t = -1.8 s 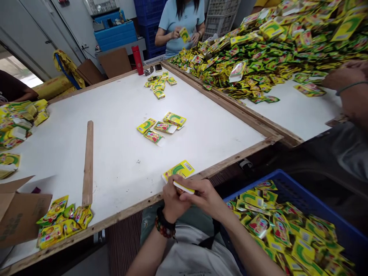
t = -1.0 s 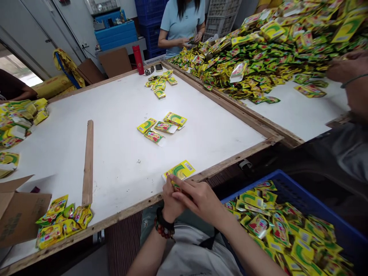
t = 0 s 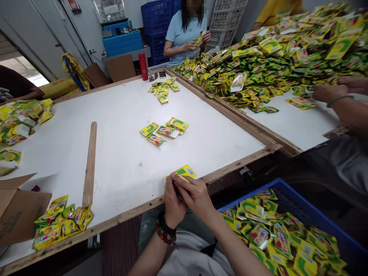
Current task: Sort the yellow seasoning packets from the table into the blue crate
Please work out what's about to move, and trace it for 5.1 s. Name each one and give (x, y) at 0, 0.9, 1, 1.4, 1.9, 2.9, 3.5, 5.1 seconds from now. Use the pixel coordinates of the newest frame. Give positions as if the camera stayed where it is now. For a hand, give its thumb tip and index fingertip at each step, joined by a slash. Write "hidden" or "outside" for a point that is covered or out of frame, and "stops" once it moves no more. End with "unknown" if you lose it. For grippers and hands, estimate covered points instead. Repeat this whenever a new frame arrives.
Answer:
yellow seasoning packet: (184, 172) (171, 177) (178, 177) (174, 183) (179, 193) hidden hidden hidden
yellow seasoning packet: (168, 132) (168, 132) (168, 132) (168, 132) (168, 132) (168, 132) (163, 130) (177, 198)
left hand: (188, 191)/(175, 175) (165, 179)/(161, 169) (170, 181)/(163, 168) (183, 188)/(168, 172) (189, 197)/(172, 181) (187, 194)/(180, 185) (179, 186)/(179, 189) (184, 193)/(176, 183)
right hand: (182, 185)/(172, 175) (171, 190)/(166, 170) (175, 183)/(169, 172) (183, 202)/(173, 179) (178, 189)/(168, 179) (223, 198)/(218, 191) (169, 135)/(170, 133) (171, 202)/(164, 187)

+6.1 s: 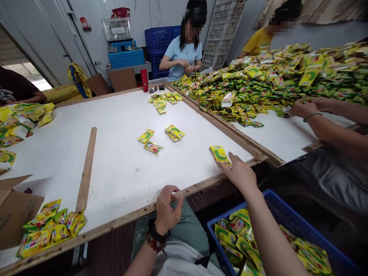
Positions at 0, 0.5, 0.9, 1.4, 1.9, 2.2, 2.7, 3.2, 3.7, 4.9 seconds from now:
yellow seasoning packet: (220, 156) (183, 193) (173, 192) (173, 192) (167, 195) hidden hidden hidden hidden hidden
yellow seasoning packet: (153, 147) (153, 147) (153, 147) (153, 147) (153, 147) (153, 147) (148, 155) (170, 189) (171, 197) hidden
left hand: (180, 197)/(180, 192) (184, 199)/(180, 180) (178, 198)/(167, 182) (182, 198)/(171, 181) (182, 202)/(172, 183) (171, 189)/(171, 186) (160, 188)/(158, 179) (182, 193)/(172, 188) (178, 200)/(169, 186) (179, 199)/(176, 187)
right hand: (221, 163)/(230, 155) (181, 192)/(176, 194) (171, 186)/(166, 180) (171, 184)/(167, 176) (175, 196)/(163, 185) (214, 199)/(211, 192) (154, 160)/(150, 150) (181, 193)/(176, 174) (169, 190)/(165, 179) (204, 178)/(203, 169)

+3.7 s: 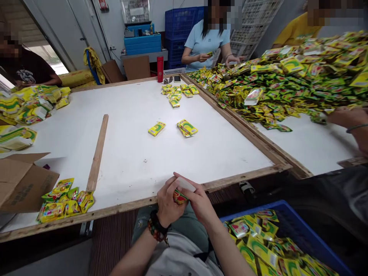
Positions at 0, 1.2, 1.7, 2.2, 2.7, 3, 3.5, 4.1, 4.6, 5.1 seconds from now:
yellow seasoning packet: (187, 127) (187, 127) (174, 134) (179, 189) (184, 191) (180, 191) hidden hidden hidden hidden
yellow seasoning packet: hidden (200, 162) (200, 162) (200, 162) (200, 162) (200, 162) (200, 162) (194, 191) (180, 193) (180, 189)
left hand: (185, 195)/(178, 181) (187, 196)/(185, 183) (174, 185)/(166, 169) (189, 193)/(172, 179) (189, 193)/(182, 183) (188, 193)/(178, 181) (185, 190)/(185, 184) (189, 192)/(192, 174) (187, 193)/(176, 181) (186, 193)/(177, 176)
right hand: (178, 185)/(174, 173) (215, 178)/(214, 168) (175, 140)/(173, 135) (188, 196)/(179, 182) (179, 190)/(174, 180) (174, 192)/(170, 174) (225, 191)/(220, 176) (194, 183)/(186, 184) (180, 192)/(175, 179) (176, 189)/(170, 177)

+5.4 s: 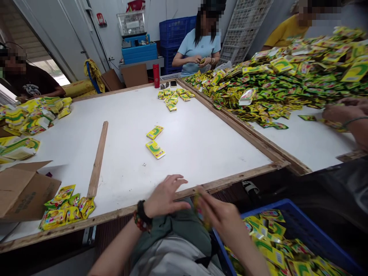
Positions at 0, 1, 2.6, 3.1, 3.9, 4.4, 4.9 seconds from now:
yellow seasoning packet: (155, 150) (176, 186) hidden hidden hidden hidden hidden
yellow seasoning packet: (155, 133) (155, 133) (159, 136) (173, 183) (170, 186) (172, 189) (170, 187)
left hand: (183, 195)/(185, 176) (180, 191)/(163, 176) (167, 137)/(164, 136) (178, 189)/(165, 171) (178, 192)/(171, 176) (179, 193)/(170, 175) (177, 192)/(173, 181)
right hand: (205, 200)/(197, 189) (182, 197)/(171, 187) (207, 206)/(200, 196) (172, 181)/(175, 187) (168, 188)/(162, 177) (164, 192)/(161, 179) (164, 190)/(158, 175)

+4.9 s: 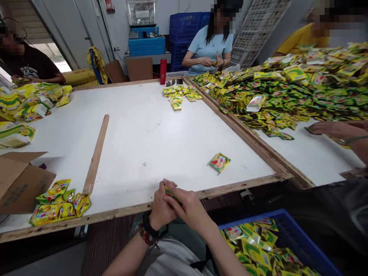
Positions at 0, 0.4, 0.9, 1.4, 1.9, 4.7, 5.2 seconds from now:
yellow seasoning packet: (219, 162) (219, 162) (214, 158) (182, 196) (183, 201) hidden hidden
flat wooden stick: (97, 153) (97, 153) (97, 153) (97, 153) (97, 153) (158, 97) (171, 97)
bunch of yellow seasoning packets: (180, 95) (180, 95) (180, 95) (180, 95) (180, 95) (180, 95) (190, 98)
left hand: (177, 198)/(174, 186) (188, 205)/(183, 187) (176, 190)/(176, 184) (181, 195)/(166, 178) (183, 203)/(177, 187) (147, 108)/(146, 110) (159, 104)/(160, 104)
right hand: (165, 196)/(159, 179) (235, 209)/(235, 205) (207, 154)/(202, 155) (185, 183)/(180, 178) (178, 193)/(172, 184) unknown

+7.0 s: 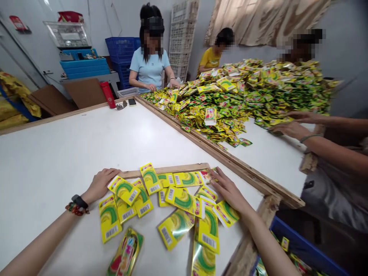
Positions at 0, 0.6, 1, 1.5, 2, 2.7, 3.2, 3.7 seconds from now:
flat wooden stick: (161, 170) (64, 227) outside hidden hidden hidden hidden hidden
bunch of yellow seasoning packets: (170, 207) outside outside stops
yellow seasoning packet: hidden (182, 195) (183, 201) outside outside outside hidden hidden
yellow seasoning packet: hidden (94, 253) (94, 253) (94, 253) (94, 253) (94, 253) (96, 250) outside
left hand: (115, 179)/(121, 173) outside outside outside outside outside outside/(97, 247) outside
right hand: (210, 181)/(208, 170) (181, 203)/(180, 193) (185, 212)/(188, 204) outside outside outside unknown

